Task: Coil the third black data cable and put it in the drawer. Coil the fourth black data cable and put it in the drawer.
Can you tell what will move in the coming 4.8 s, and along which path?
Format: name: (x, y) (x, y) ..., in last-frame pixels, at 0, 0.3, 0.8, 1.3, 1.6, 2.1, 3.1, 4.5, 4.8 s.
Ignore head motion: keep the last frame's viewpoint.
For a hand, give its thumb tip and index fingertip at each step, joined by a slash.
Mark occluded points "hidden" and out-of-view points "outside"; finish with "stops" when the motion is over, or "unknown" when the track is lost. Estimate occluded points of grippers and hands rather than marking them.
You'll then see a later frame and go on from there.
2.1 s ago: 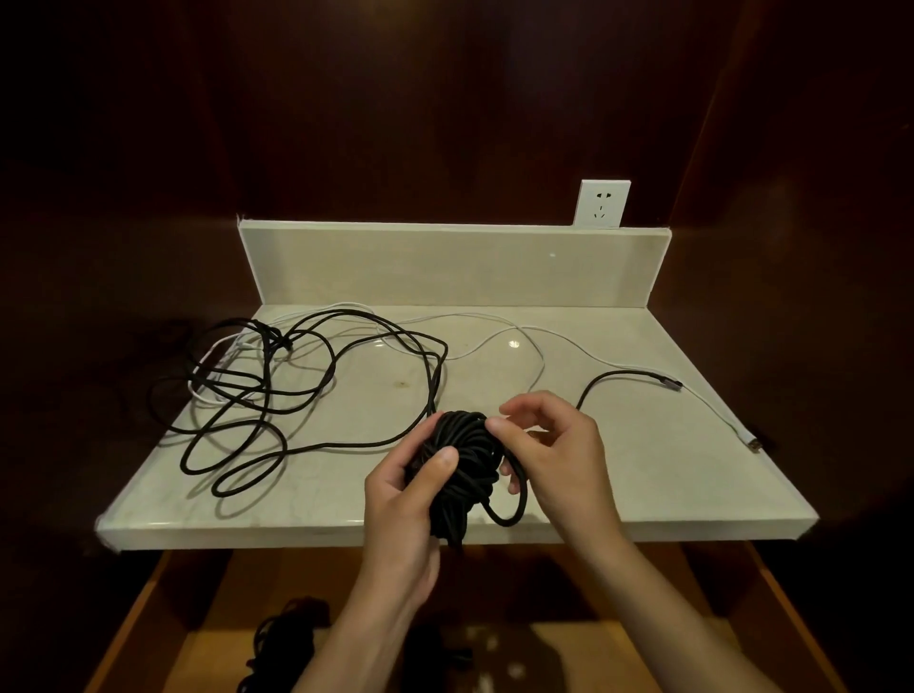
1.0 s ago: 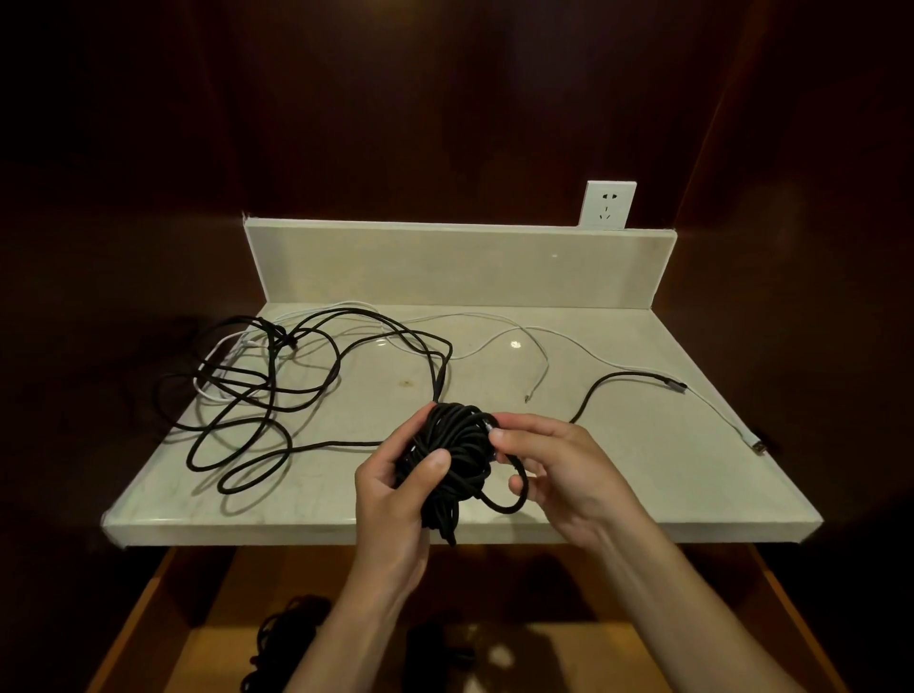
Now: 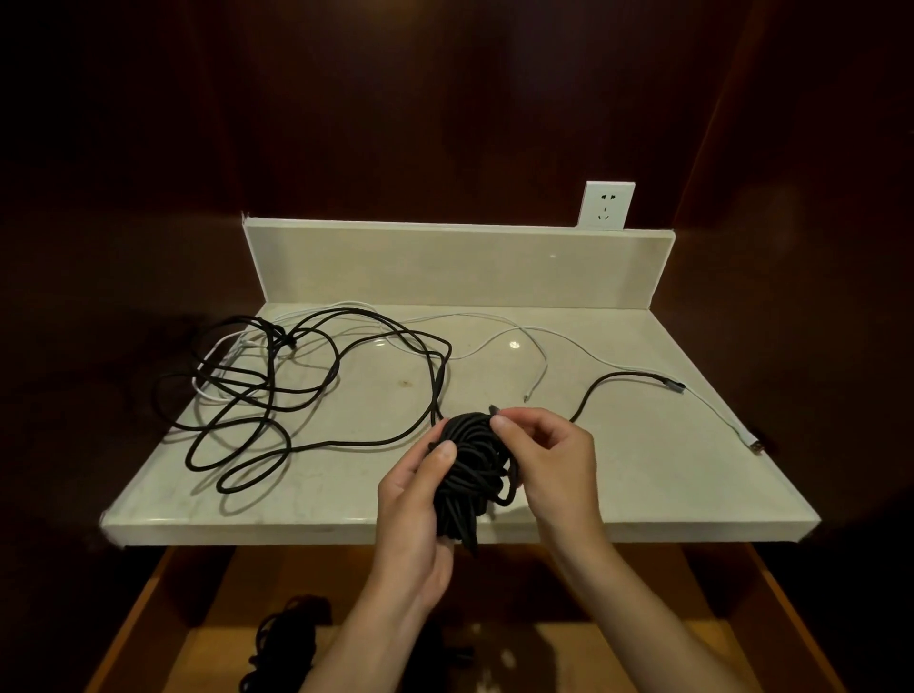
coiled black cable bundle: (468, 469) (455, 465) (389, 491) (275, 657) (305, 661) outside (358, 658) stops
long black data cable: (296, 387) (296, 387) (296, 387) (296, 387) (296, 387) (296, 387) (314, 390) (326, 390) (332, 384)
left hand: (450, 448)/(455, 422) (433, 440)/(447, 422) (404, 466)/(397, 430) (305, 576)/(335, 576) (325, 594)/(347, 617) (335, 603)/(359, 641) (437, 411)/(453, 427) (377, 324)/(412, 337) (361, 313)/(397, 325)
right hand: (497, 419)/(494, 416) (486, 436)/(479, 413) (434, 464)/(412, 442) (332, 612)/(330, 588) (342, 625)/(352, 609) (359, 615)/(356, 628) (483, 451)/(481, 437) (509, 353)/(526, 384) (540, 319)/(539, 342)

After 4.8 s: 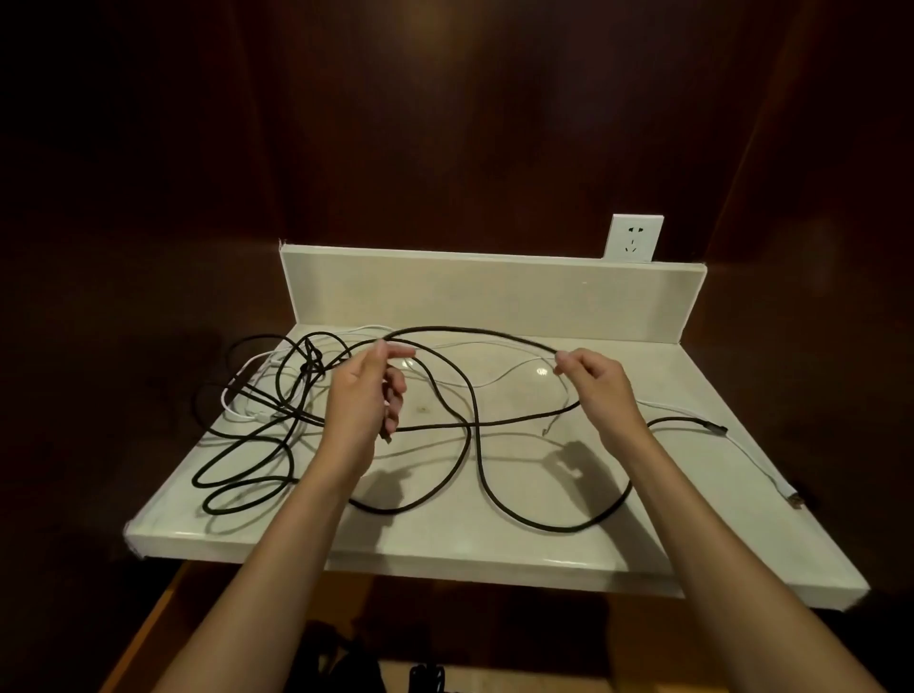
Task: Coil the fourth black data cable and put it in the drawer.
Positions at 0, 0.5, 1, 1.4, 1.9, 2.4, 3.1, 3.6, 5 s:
long black data cable: (350, 407) (362, 406) (366, 408) (360, 403) (360, 410) (377, 399) (369, 397) (367, 400) (369, 407)
left hand: (377, 341)/(412, 353) (365, 363)/(399, 365) (398, 355)/(425, 354) (447, 341)/(474, 347) (488, 354)/(499, 388) (393, 282)/(411, 299) (427, 265)/(456, 272) (489, 378)/(505, 418) (456, 406)/(464, 424)
right hand: (557, 353)/(555, 376) (542, 397)/(567, 395) (527, 450)/(523, 455) (554, 335)/(545, 342) (513, 359)/(500, 368) (619, 349)/(609, 331) (559, 325)/(550, 350) (601, 290)/(583, 302) (495, 383)/(486, 398)

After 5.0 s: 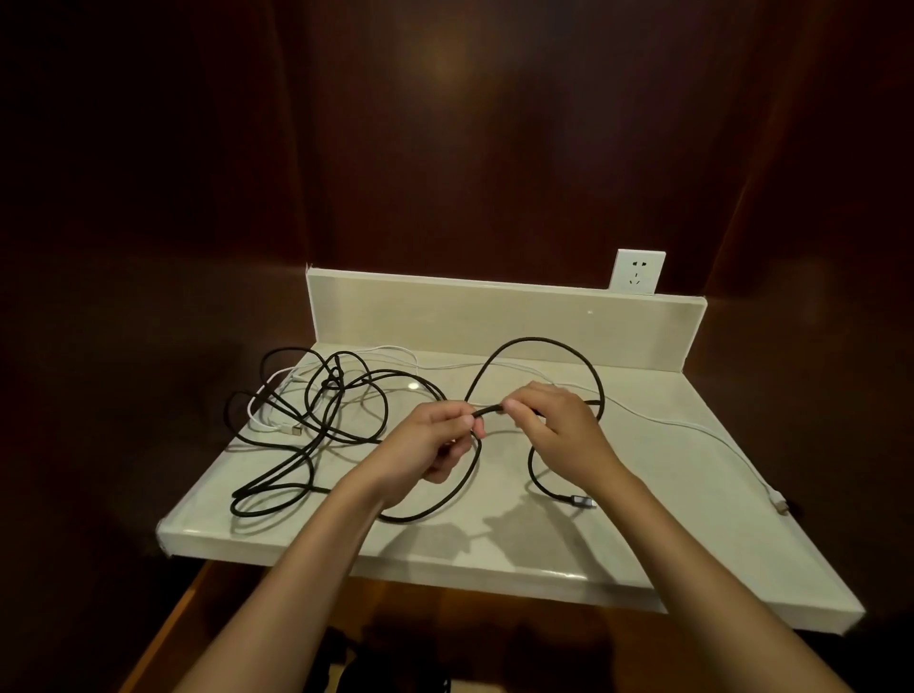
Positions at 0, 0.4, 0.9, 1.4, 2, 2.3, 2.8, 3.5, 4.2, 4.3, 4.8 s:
long black data cable: (386, 421) (380, 422) (386, 420) (388, 421) (383, 434) (389, 439) (393, 448) (428, 461) (427, 467) (421, 470) (401, 462)
left hand: (472, 421)/(479, 437) (484, 422)/(498, 485) (353, 372)/(393, 352) (372, 365)/(402, 387) (479, 451)/(469, 503) (445, 437)/(447, 485) (356, 422)/(385, 418) (481, 445)/(517, 541) (415, 454)/(456, 444) (396, 455)/(435, 442) (375, 425)/(408, 440)
right hand: (508, 400)/(498, 415) (480, 409)/(478, 421) (510, 411)/(519, 427) (495, 449)/(492, 448) (465, 436)/(466, 428) (487, 446)/(487, 457) (516, 490)/(517, 501) (494, 469)/(505, 464) (494, 486)/(491, 501) (490, 495)/(497, 515) (506, 520)/(494, 515)

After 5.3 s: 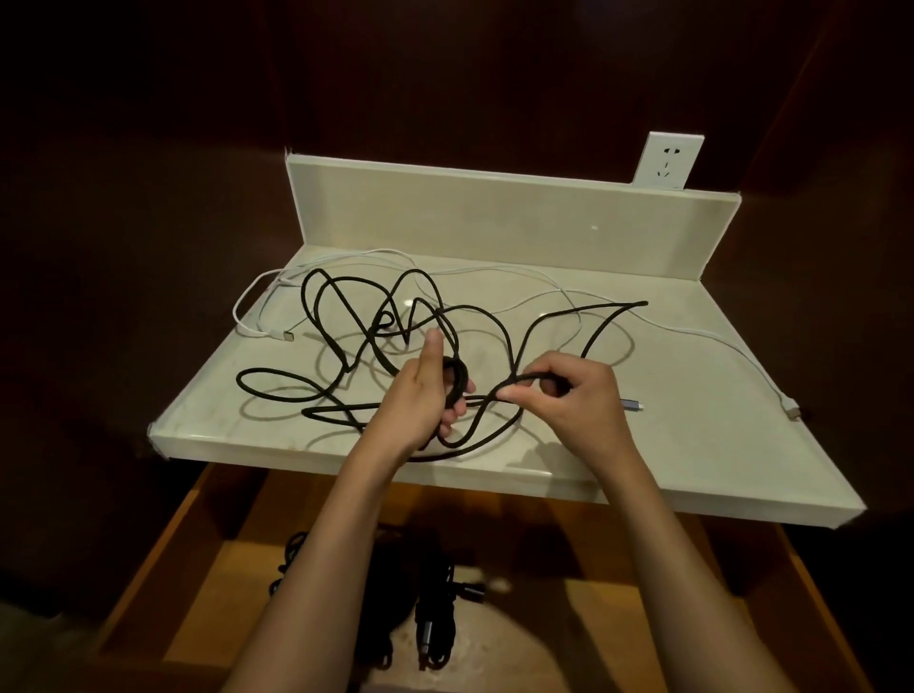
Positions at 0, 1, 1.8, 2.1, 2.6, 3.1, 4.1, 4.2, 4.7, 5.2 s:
long black data cable: (446, 374) (446, 298) (445, 231) (474, 248) (485, 243) (465, 238) (480, 202) (489, 215) (447, 162) (432, 158)
left hand: (435, 325)/(475, 393) (413, 178)/(461, 203) (387, 65)/(428, 101) (481, 95)/(472, 184) (543, 183)/(524, 224) (411, 110)/(460, 144) (546, 155)/(520, 175) (552, 183)/(530, 198) (419, 91)/(468, 93) (411, 58)/(434, 110)
right hand: (496, 388)/(516, 390) (544, 219)/(536, 240) (547, 235)/(542, 249) (545, 190)/(533, 210) (537, 148)/(564, 179) (574, 225)/(598, 255) (620, 127)/(601, 155) (623, 123)/(604, 153) (579, 161)/(581, 203) (568, 218)/(549, 219)

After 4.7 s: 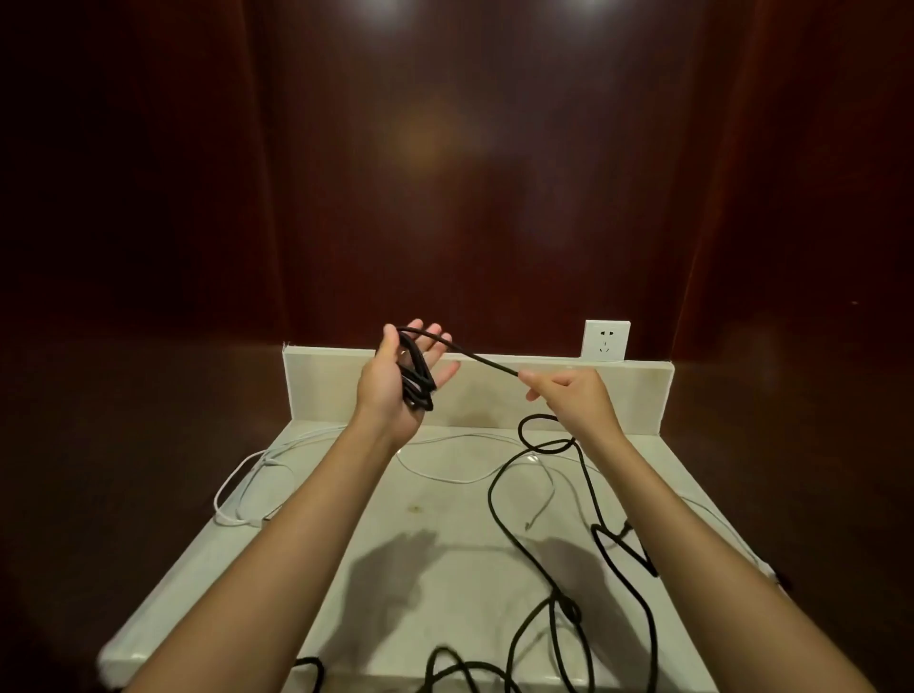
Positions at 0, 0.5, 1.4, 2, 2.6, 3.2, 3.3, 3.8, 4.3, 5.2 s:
long black data cable: (416, 374) (403, 374) (464, 452) (426, 411) (425, 383) (422, 385) (412, 379) (416, 368) (433, 389) (467, 433)
left hand: (393, 328)/(430, 326) (386, 309)/(404, 340) (515, 447)/(487, 472) (430, 357)/(464, 393) (398, 333)/(435, 342) (406, 329)/(442, 348) (390, 325)/(427, 339) (388, 316)/(421, 331) (431, 309)/(441, 365) (505, 387)/(498, 431)
right hand: (522, 369)/(528, 399) (519, 413)/(503, 415) (487, 384)/(488, 392) (524, 358)/(484, 388) (518, 375)/(533, 429) (521, 380)/(522, 420) (524, 386)/(525, 427) (511, 416)/(515, 445) (502, 446)/(499, 462) (509, 381)/(502, 393)

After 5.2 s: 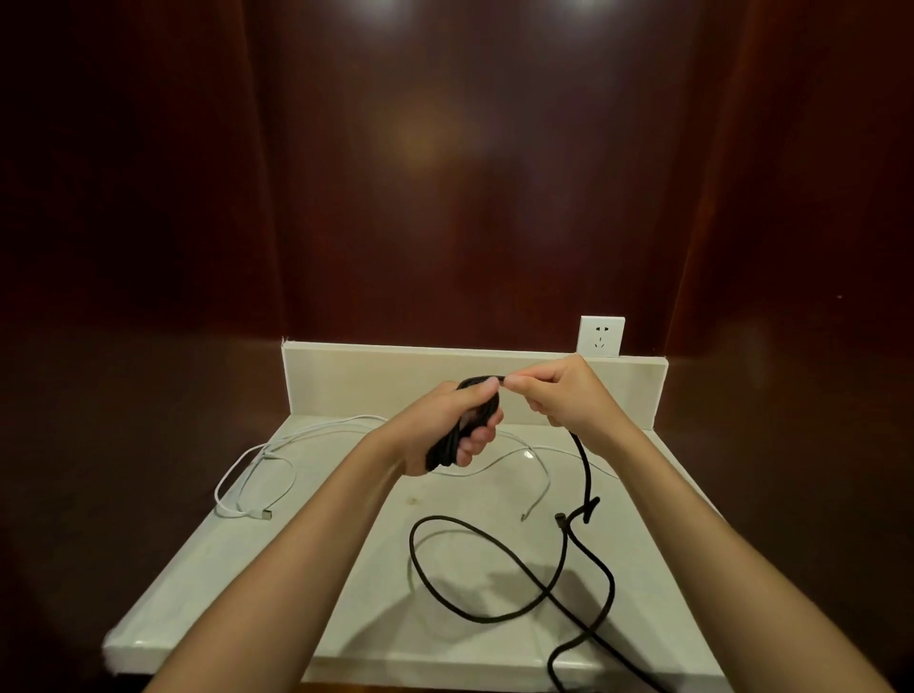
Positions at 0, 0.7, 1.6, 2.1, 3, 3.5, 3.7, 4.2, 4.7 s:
long black data cable: (464, 424) (423, 360) (446, 421) (464, 464) (448, 394) (445, 411) (441, 412) (433, 362) (431, 341)
left hand: (501, 379)/(494, 421) (387, 314)/(427, 318) (465, 343)/(439, 393) (524, 419)/(494, 481) (448, 334)/(475, 378) (476, 347)/(483, 408) (487, 353)/(483, 417) (454, 297)/(473, 347) (405, 287)/(450, 301)
right hand: (505, 374)/(498, 385) (505, 409)/(512, 427) (510, 425)/(485, 417) (512, 402)/(496, 396) (495, 379)/(484, 396) (499, 374)/(506, 379) (503, 362)/(509, 386) (502, 337)/(501, 354) (486, 326)/(478, 358)

